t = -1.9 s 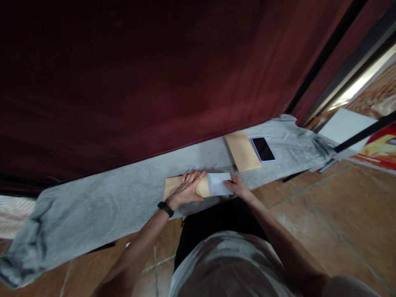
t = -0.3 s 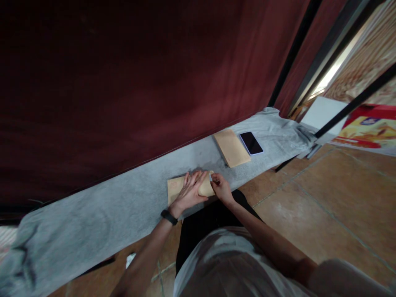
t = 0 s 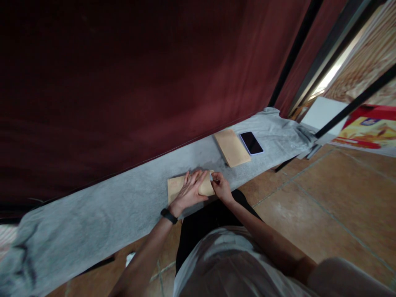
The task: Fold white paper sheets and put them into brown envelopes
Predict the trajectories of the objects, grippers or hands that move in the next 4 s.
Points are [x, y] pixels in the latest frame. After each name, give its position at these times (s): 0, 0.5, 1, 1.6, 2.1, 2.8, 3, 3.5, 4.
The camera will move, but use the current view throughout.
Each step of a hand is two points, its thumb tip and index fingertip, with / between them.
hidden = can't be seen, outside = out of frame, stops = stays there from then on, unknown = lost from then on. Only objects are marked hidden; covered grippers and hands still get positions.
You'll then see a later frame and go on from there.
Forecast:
brown envelope: [191, 187] [195, 176] [192, 172] stops
left hand: [207, 199]/[206, 172] [196, 186]/[185, 173] [199, 188]/[196, 186] [188, 189]/[184, 182] [197, 164]/[194, 155] [203, 200]/[201, 187] [199, 201]/[200, 192] [195, 196]/[198, 191] [195, 203]/[198, 193]
right hand: [212, 182]/[212, 177] [212, 180]/[211, 176] [209, 181]/[211, 178] [205, 190]/[199, 184] [205, 190]/[199, 184] [207, 191]/[201, 185] [208, 193]/[203, 187] [207, 187]/[203, 185] [205, 200]/[200, 190]

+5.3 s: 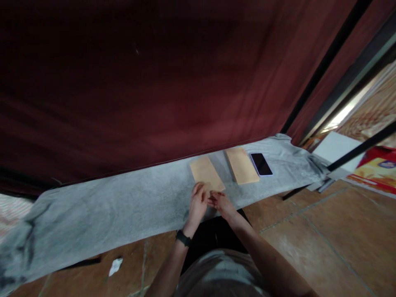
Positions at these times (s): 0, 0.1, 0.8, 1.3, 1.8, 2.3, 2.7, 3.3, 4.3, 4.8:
brown envelope: [207, 176] [206, 180] [204, 180] [205, 184] [204, 179] [203, 180] [203, 180] [204, 181] [239, 162] [241, 165]
left hand: [205, 191]/[207, 185] [205, 197]/[209, 192] [208, 193]/[209, 185] [212, 174]/[212, 166] [214, 206]/[215, 192] [211, 215]/[213, 200] [211, 214]/[214, 199] [204, 206]/[203, 197] [238, 173]/[237, 168] unknown
right hand: [210, 189]/[210, 196] [209, 194]/[209, 199] [214, 211]/[211, 197] [214, 210]/[211, 196] [219, 204]/[212, 198] [204, 188]/[202, 181] [206, 182]/[207, 172] [219, 201]/[218, 191] [257, 176]/[255, 173] [257, 180]/[257, 175]

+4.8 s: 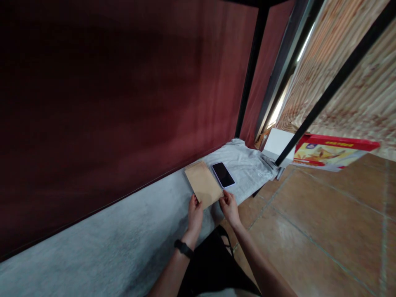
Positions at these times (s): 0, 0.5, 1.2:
right hand: [222, 198]/[222, 190] [222, 196]/[221, 190] [224, 183]/[228, 173]

